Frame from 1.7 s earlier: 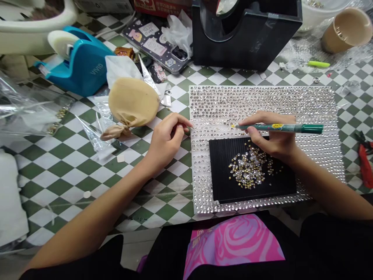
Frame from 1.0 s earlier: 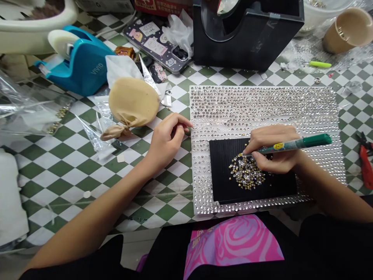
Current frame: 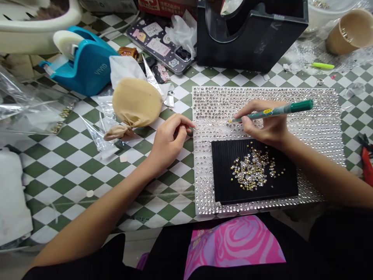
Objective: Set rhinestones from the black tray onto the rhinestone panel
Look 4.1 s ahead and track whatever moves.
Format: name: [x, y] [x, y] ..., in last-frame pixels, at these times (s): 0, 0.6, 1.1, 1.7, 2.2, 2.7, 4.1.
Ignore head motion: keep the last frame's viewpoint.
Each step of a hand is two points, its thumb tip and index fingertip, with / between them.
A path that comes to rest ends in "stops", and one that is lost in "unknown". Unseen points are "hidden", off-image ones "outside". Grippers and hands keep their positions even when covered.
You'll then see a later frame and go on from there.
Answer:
green rhinestone picker pen with yellow tip: [270, 113] [269, 115] [305, 108] [301, 165] [305, 136] [265, 122] [268, 126]
right hand: [242, 118]/[238, 123] [240, 120]/[236, 124] [254, 113]/[247, 113] [263, 162]/[256, 161] [261, 137]/[253, 135] [239, 126]/[232, 126] [240, 128]/[232, 129]

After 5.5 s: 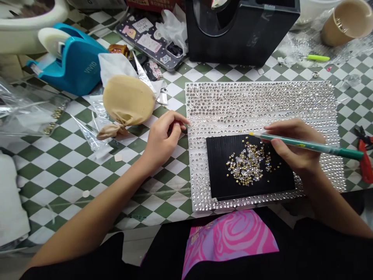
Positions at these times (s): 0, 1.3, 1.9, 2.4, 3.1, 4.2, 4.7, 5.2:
green rhinestone picker pen with yellow tip: [303, 145] [312, 134] [282, 112] [271, 111] [254, 112] [301, 116] [321, 121] [327, 159]
right hand: [268, 141]/[267, 130] [275, 139]/[274, 134] [249, 125]/[246, 126] [238, 124]/[237, 124] [226, 125]/[228, 128] [262, 117]/[261, 115] [285, 119]/[286, 106] [302, 152]/[297, 149]

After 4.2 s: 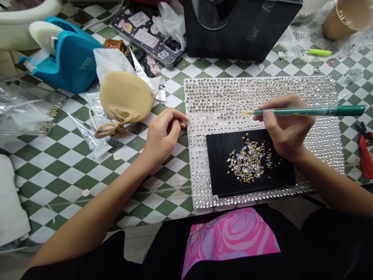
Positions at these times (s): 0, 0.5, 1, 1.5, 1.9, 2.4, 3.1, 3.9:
green rhinestone picker pen with yellow tip: [304, 111] [324, 116] [329, 155] [327, 156] [327, 154] [280, 102] [259, 107] [296, 154]
right hand: [263, 113]/[262, 110] [286, 115]/[288, 101] [303, 148]/[299, 145] [295, 150]/[292, 146] [298, 148]/[295, 143] [244, 112]/[236, 110] [231, 114]/[227, 112] [256, 153]/[246, 150]

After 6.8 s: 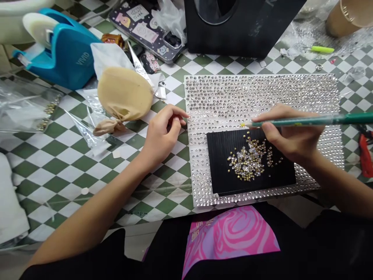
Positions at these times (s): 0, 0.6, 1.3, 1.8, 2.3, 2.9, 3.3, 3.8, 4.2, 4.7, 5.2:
green rhinestone picker pen with yellow tip: [308, 121] [256, 104] [312, 131] [309, 142] [311, 139] [252, 103] [251, 105] [277, 83] [314, 124] [322, 136] [323, 142]
right hand: [260, 127]/[254, 126] [227, 114]/[223, 115] [270, 135]/[265, 132] [265, 143]/[260, 138] [270, 141]/[265, 135] [225, 113]/[219, 112] [225, 115]/[219, 113] [242, 93]/[235, 95] [275, 125]/[271, 115] [286, 136]/[283, 129] [289, 142]/[285, 137]

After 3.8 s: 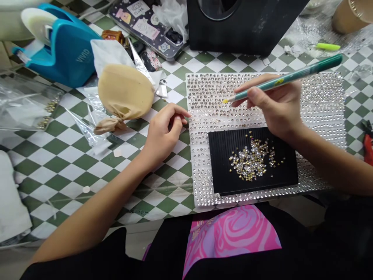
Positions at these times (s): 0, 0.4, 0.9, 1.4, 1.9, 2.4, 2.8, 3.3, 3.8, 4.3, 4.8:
green rhinestone picker pen with yellow tip: [282, 81] [319, 123] [327, 136] [328, 142] [328, 141] [333, 128] [270, 92] [254, 99] [266, 95] [298, 156] [298, 145]
right hand: [245, 91]/[237, 93] [277, 125]/[274, 114] [289, 135]/[287, 128] [291, 142]/[288, 137] [295, 139]/[292, 139] [304, 123]/[297, 125] [234, 107]/[231, 109] [226, 109]/[222, 108] [232, 106]/[227, 105] [254, 157]/[246, 157] [252, 150]/[244, 149]

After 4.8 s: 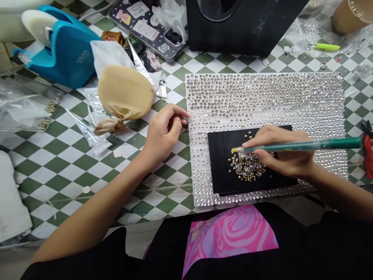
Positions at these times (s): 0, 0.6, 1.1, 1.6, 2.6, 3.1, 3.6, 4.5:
green rhinestone picker pen with yellow tip: [296, 146] [250, 97] [250, 97] [308, 146] [249, 95] [243, 99] [296, 112] [310, 139]
right hand: [251, 151]/[243, 150] [221, 108]/[217, 109] [222, 108]/[219, 109] [260, 147]/[253, 147] [219, 109]/[216, 111] [217, 110]/[214, 112] [245, 124]/[240, 123] [263, 141]/[258, 140]

